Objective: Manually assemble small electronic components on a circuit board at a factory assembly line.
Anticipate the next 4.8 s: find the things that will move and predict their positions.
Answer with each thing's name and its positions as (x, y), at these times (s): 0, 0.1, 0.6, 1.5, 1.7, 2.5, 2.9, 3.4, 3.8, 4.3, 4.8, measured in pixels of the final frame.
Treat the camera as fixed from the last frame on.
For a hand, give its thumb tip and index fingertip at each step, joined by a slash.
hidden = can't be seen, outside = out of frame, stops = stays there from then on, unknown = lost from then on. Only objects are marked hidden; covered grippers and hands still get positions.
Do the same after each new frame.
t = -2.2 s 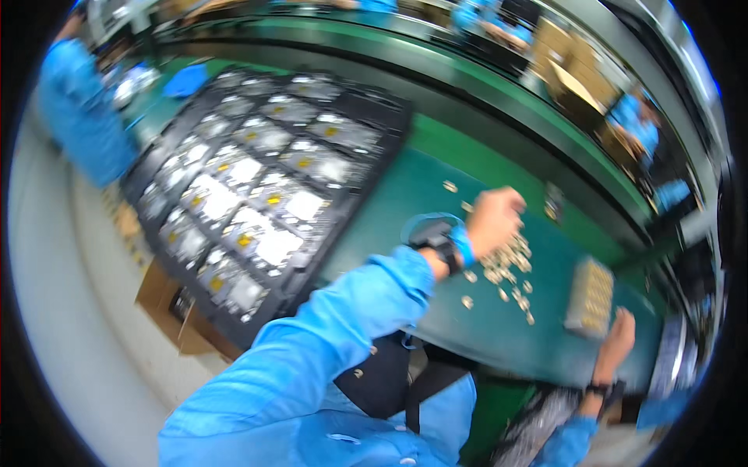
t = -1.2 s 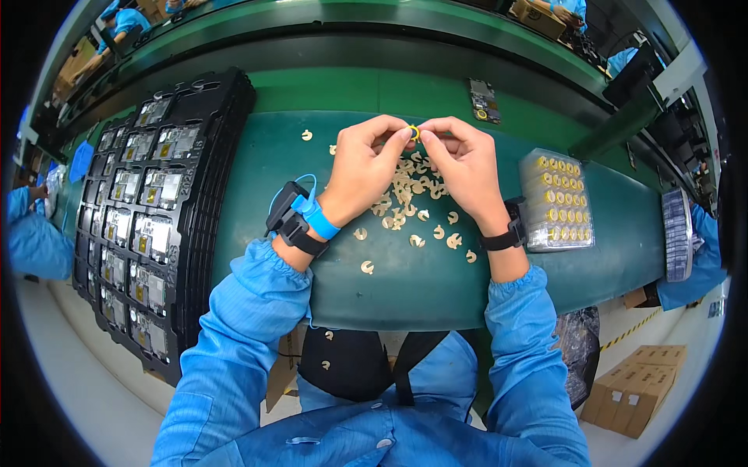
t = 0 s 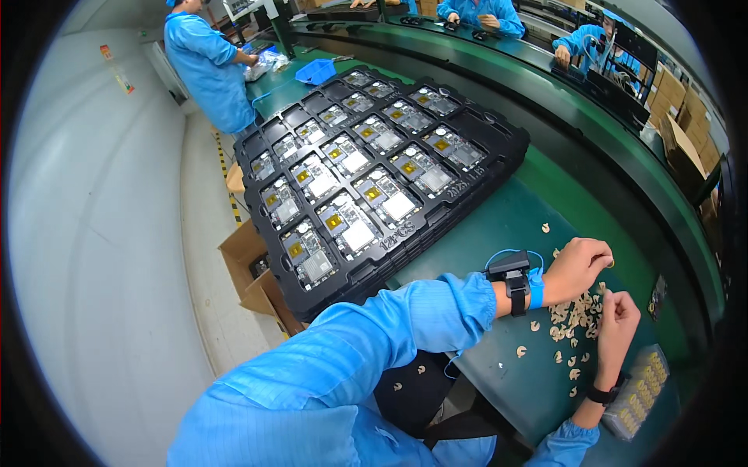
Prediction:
black circuit board with metal shield: (453, 147) (453, 147) (453, 147) (453, 147) (453, 147) (453, 142) (612, 234) (626, 279) (624, 271) (613, 283) (607, 290)
yellow-rimmed round component: (615, 285) (615, 285) (615, 285) (617, 277) (633, 281) (628, 262) (658, 255) (670, 274) (637, 278) (609, 281) (607, 283)
left hand: (607, 257)/(605, 261) (607, 264)/(605, 265) (612, 278)/(605, 285) (611, 275)/(610, 273) (606, 224)/(606, 214) (438, 137)/(446, 125) (609, 219)/(590, 223) (605, 274)/(605, 279) (600, 270)/(603, 273) (604, 271)/(609, 274) (610, 276)/(614, 279)
right hand: (610, 293)/(607, 305) (606, 290)/(605, 300) (618, 291)/(618, 290) (619, 280)/(614, 280) (632, 283)/(628, 280) (610, 282)/(628, 264) (618, 283)/(652, 259) (629, 288)/(662, 277) (635, 287)/(635, 284) (614, 286)/(614, 286) (617, 288)/(612, 293)

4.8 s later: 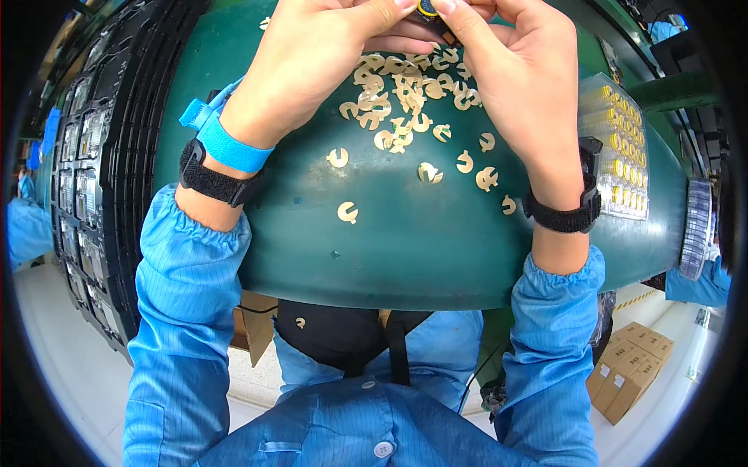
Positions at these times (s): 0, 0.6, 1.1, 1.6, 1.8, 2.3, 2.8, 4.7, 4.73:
black circuit board with metal shield: (437, 14) (438, 8) (433, 9) outside outside outside outside hidden hidden
yellow-rimmed round component: (429, 7) (432, 1) (429, 3) outside outside outside outside hidden hidden
left hand: outside outside outside outside outside outside outside (365, 0)/(375, 0) (365, 1)/(375, 0)
right hand: outside/(454, 15) outside outside outside outside outside outside (617, 203)/(623, 205) (616, 204)/(623, 207)

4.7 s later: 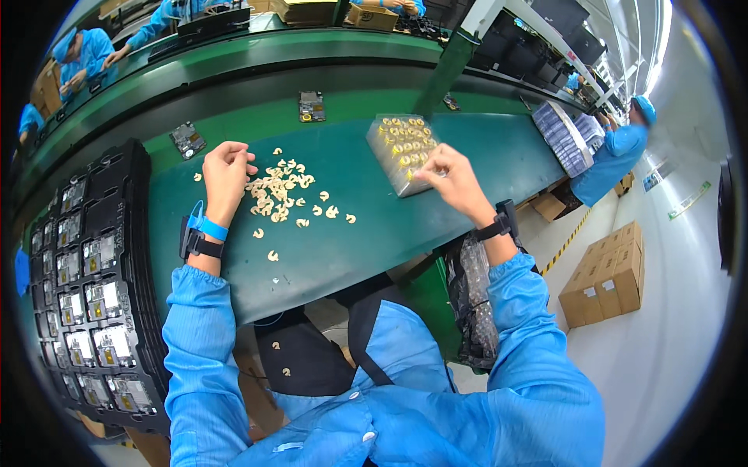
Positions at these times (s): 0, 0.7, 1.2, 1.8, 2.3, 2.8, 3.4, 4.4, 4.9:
clear plastic blister tray: (408, 146) (410, 143) (411, 143) (413, 143) (429, 102) (408, 141) (411, 145) (411, 146) (320, 112)
yellow-rimmed round component: hidden hidden hidden hidden (432, 90) hidden hidden hidden (316, 128)
yellow-rimmed round component with beige backing: hidden hidden hidden (383, 188) (354, 183) stops
left hand: (242, 149)/(247, 147) (245, 149)/(250, 145) (246, 151)/(252, 149) (244, 152)/(249, 150) (245, 150)/(250, 147) (245, 151)/(250, 149) (245, 150)/(249, 147) (246, 150)/(250, 148) (275, 135)/(280, 125)
right hand: (419, 176)/(428, 174) (415, 173)/(418, 167) (416, 173)/(420, 166) (414, 173)/(417, 165) (441, 142)/(443, 140) (410, 171)/(415, 166) (405, 180)/(410, 177) (410, 176)/(415, 173) (415, 110)/(397, 113)

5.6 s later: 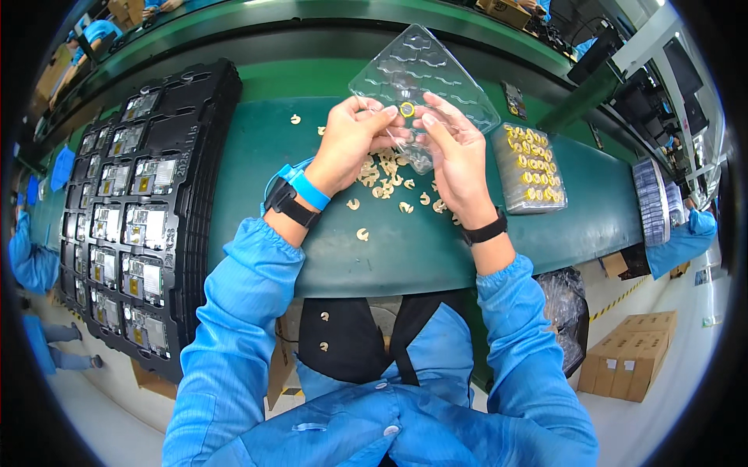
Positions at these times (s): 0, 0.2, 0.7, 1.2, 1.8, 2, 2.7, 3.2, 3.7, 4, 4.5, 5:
clear plastic blister tray: (423, 96) (427, 105) (399, 94) (414, 95) (632, 168) (641, 259) (590, 334) (547, 323) (540, 336) (536, 316) hidden hidden
yellow-rimmed round component: (407, 110) (409, 121) hidden hidden hidden hidden hidden hidden (385, 110) (380, 111) (404, 127) (406, 119)
left hand: (392, 108)/(386, 110) (396, 118)/(398, 123) (395, 119)/(399, 117) (407, 120)/(413, 117) (382, 105)/(388, 109) (377, 97)/(388, 102) (386, 111)/(394, 118) (378, 107)/(389, 114) (378, 107)/(388, 113) (375, 107)/(385, 113) (398, 123)/(409, 131) (396, 112)/(412, 125)
right hand: (428, 118)/(424, 99) (428, 128)/(426, 107) (414, 129)/(411, 108) (426, 124)/(422, 104) (627, 179)/(637, 156) (632, 301)/(641, 281) (611, 342)/(611, 339) (572, 321)/(573, 328) (553, 333)/(556, 335) (525, 341)/(524, 338) (563, 267)/(563, 259) (403, 129)/(408, 113)

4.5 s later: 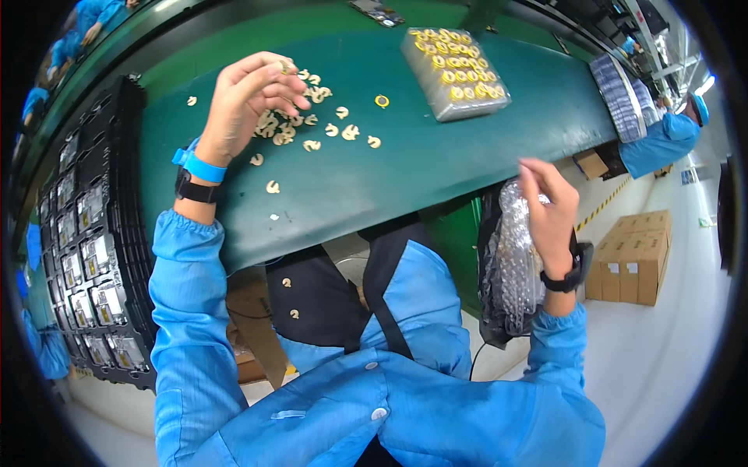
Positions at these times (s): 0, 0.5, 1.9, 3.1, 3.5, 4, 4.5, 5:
black circuit board with metal shield: (376, 11) (376, 11) (376, 11) (376, 11) (376, 11) (376, 11) outside (573, 32)
yellow-rimmed round component: (284, 67) (276, 58) (280, 54) (283, 55) outside outside outside outside
left hand: (274, 64)/(293, 69) (262, 55)/(287, 61) (274, 59)/(280, 60) (274, 60)/(283, 63) (264, 64)/(270, 52) (260, 78)/(266, 76) (252, 74)/(256, 72) (264, 72)/(271, 73)
right hand: (524, 173)/(523, 164) (276, 68)/(274, 51) (285, 64)/(286, 63) (287, 60)/(285, 56) outside (465, 18)/outside (454, 26)/outside (575, 71)/(580, 63)

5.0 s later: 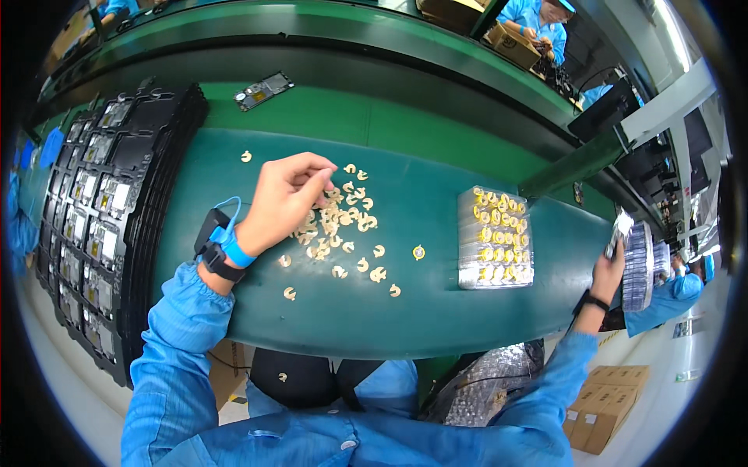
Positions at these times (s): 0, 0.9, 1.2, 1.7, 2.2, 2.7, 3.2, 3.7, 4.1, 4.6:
black circuit board with metal shield: (619, 233) (303, 126) (316, 132) (328, 160) (333, 177) (336, 175) (336, 181) (331, 184) (330, 185) (333, 177)
yellow-rimmed round component: (516, 122) (398, 115) (332, 171) (332, 169) (342, 162) (340, 163) (340, 165) (338, 170) (337, 169) (338, 163)
left hand: (327, 172)/(334, 172) (323, 150)/(332, 140) (320, 143)/(334, 134) (324, 145)/(338, 146) (326, 155)/(346, 140) (320, 160)/(343, 143) (335, 163)/(349, 143) (330, 164)/(346, 145) (327, 163)/(343, 144) (323, 158)/(337, 140)
right hand: (606, 245)/(613, 237) (375, 136)/(403, 120) (340, 173)/(337, 168) (340, 169)/(340, 167) (357, 161)/(353, 156) (354, 164)/(351, 159) (352, 165)/(350, 162) (354, 165)/(354, 159) (361, 164)/(352, 153) (357, 167)/(350, 154)

